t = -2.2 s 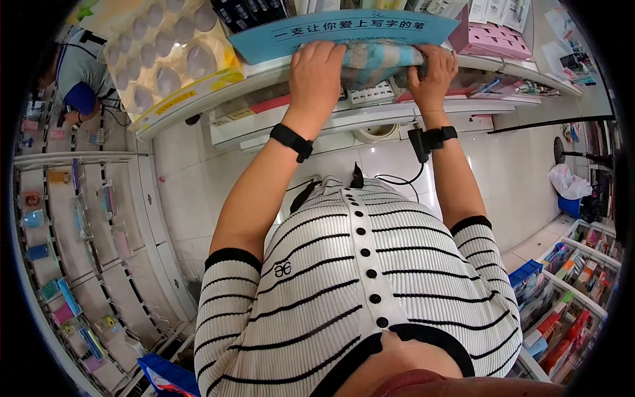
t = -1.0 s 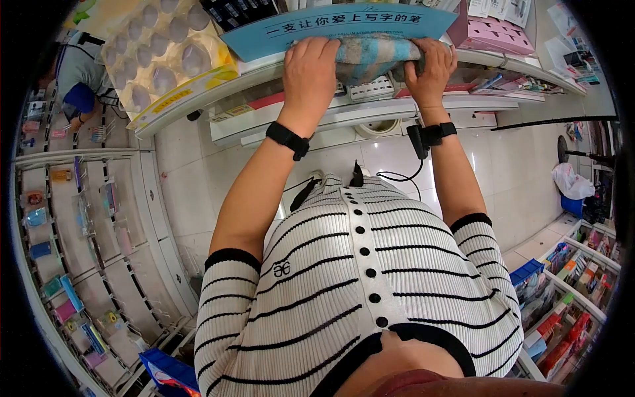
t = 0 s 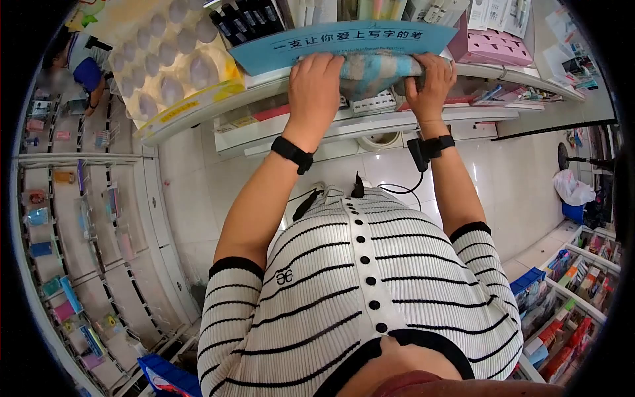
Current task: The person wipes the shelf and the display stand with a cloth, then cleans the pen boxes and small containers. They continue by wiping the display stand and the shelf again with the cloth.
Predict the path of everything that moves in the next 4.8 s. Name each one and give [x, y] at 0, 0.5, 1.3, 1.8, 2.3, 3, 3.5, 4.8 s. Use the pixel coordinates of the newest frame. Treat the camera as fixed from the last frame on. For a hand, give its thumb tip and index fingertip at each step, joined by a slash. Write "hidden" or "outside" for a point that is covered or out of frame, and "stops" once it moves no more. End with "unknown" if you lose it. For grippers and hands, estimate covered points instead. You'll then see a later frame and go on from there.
blue and gray striped cloth: [373, 72] [375, 72] [374, 72] [374, 72] [374, 73] [380, 69] [342, 52] [322, 62]

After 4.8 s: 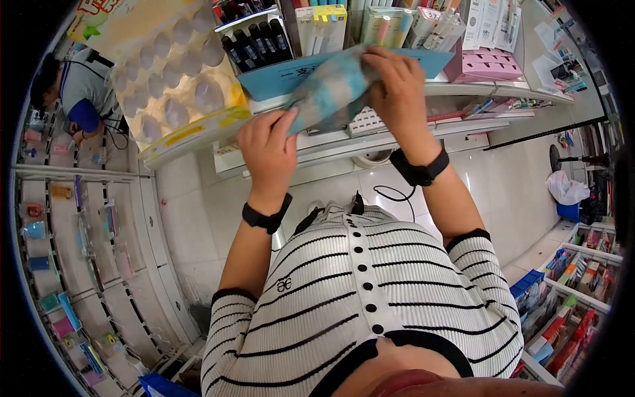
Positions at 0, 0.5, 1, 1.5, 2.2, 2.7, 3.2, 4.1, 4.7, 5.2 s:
blue and gray striped cloth: [329, 91] [297, 103] [310, 99] [266, 111] [246, 115] [229, 131] [254, 119] [328, 104] [355, 96] [378, 95]
left hand: [285, 135]/[293, 111] [266, 151]/[270, 128] [273, 143]/[280, 120] [235, 160]/[234, 138] [219, 159]/[216, 137] [211, 173]/[206, 154] [226, 167]/[225, 145] [293, 114]/[292, 89] [316, 112]/[324, 93] [342, 97]/[344, 81]
right hand: [380, 84]/[368, 60] [343, 87]/[322, 65] [361, 86]/[345, 63] [310, 93]/[289, 74] [292, 96]/[263, 75] [260, 111]/[234, 96] [299, 108]/[276, 87] [364, 111]/[362, 82] [409, 102]/[399, 82] [421, 92]/[418, 78]

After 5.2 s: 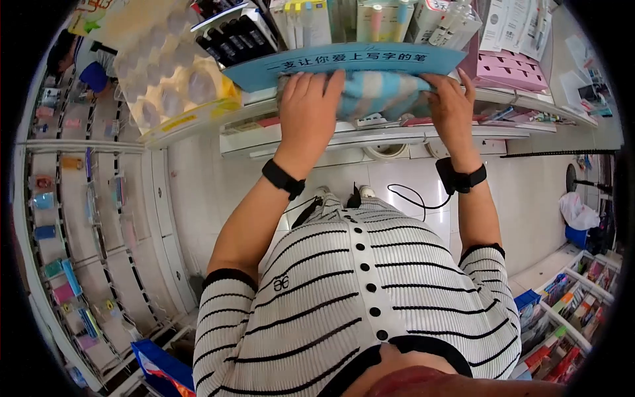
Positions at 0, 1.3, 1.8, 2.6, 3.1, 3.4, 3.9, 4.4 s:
blue and gray striped cloth: [375, 93] [343, 99] [324, 82] [382, 69] [370, 85] [368, 90] [294, 89] [301, 90]
left hand: [332, 93]/[335, 76] [286, 101]/[297, 85] [260, 86]/[266, 75] [316, 70]/[328, 66] [314, 91]/[322, 82] [310, 101]/[321, 93] [232, 100]/[235, 87] [244, 95]/[250, 85]
right hand: [427, 93]/[423, 77] [388, 88]/[401, 81] [378, 64]/[392, 58] [435, 61]/[450, 58] [418, 81]/[428, 73] [424, 94]/[431, 82] [378, 77]/[369, 63] [371, 78]/[361, 67]

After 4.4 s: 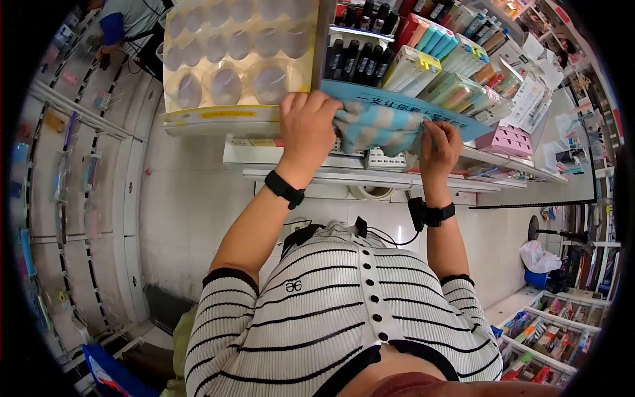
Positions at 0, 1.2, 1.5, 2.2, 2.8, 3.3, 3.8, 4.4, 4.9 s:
blue and gray striped cloth: [378, 126] [379, 129] [378, 129] [411, 135] [438, 143] [434, 142] [383, 130] [400, 133] [430, 139]
left hand: [325, 112]/[338, 105] [330, 116]/[339, 109] [330, 118]/[341, 110] [366, 126]/[379, 119] [400, 134]/[414, 128] [395, 134]/[405, 129] [327, 123]/[342, 115] [356, 126]/[358, 124] [392, 132]/[394, 130]
right hand: [427, 132]/[427, 123] [418, 138]/[425, 124] [419, 139]/[425, 127] [449, 150]/[453, 137] [466, 155]/[471, 144] [467, 162]/[472, 144] [425, 150]/[427, 131] [440, 149]/[439, 133] [468, 157]/[466, 140]

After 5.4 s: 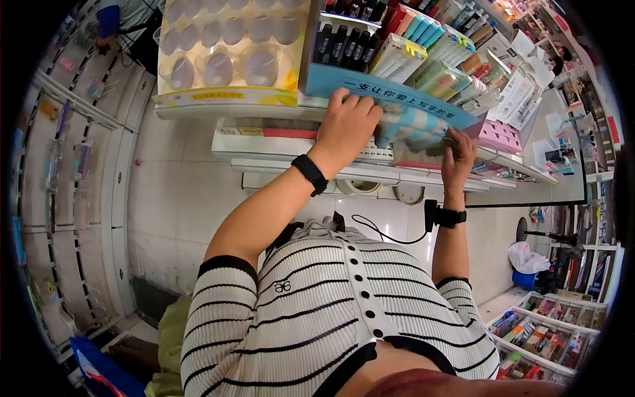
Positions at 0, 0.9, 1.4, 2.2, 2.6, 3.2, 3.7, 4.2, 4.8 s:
blue and gray striped cloth: [412, 128] [367, 113] [374, 112] [341, 178] [281, 153] [237, 147] [267, 151] [274, 148] [233, 150]
left hand: [366, 119]/[374, 115] [337, 120]/[343, 99] [344, 116]/[356, 101] [320, 185]/[326, 172] [263, 154]/[264, 150] [226, 164]/[230, 149] [257, 155]/[259, 151] [260, 153]/[263, 150] [217, 158]/[220, 151]
right hand: [450, 149]/[450, 130] [381, 135]/[390, 113] [398, 128]/[394, 115] [363, 184]/[356, 174] [301, 155]/[293, 144] [268, 162]/[250, 151] [303, 163]/[291, 156] [303, 167]/[293, 154] [262, 159]/[253, 153]

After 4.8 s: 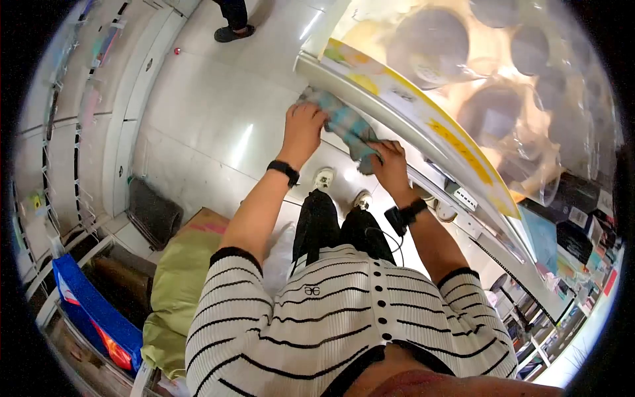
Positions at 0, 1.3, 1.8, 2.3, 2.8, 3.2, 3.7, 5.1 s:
blue and gray striped cloth: [344, 126] [436, 163] [464, 185] [467, 189] [490, 216] [482, 209] [462, 192] [463, 206]
yellow display stand with round holes: [481, 84] [481, 84] [481, 84] [481, 84] [481, 84] [481, 84] [482, 18] [505, 55]
left hand: [316, 124]/[325, 118] [390, 78]/[416, 86] [422, 142]/[454, 142] [403, 166]/[456, 163] [463, 204]/[490, 200] [443, 186]/[480, 194] [398, 152]/[452, 165] [391, 100]/[396, 25]
right hand: [376, 158]/[369, 146] [476, 206]/[479, 195] [488, 224]/[495, 212] [482, 225]/[495, 220] [502, 243]/[512, 236] [484, 232]/[508, 224] [469, 227]/[498, 219] [503, 250]/[509, 246]

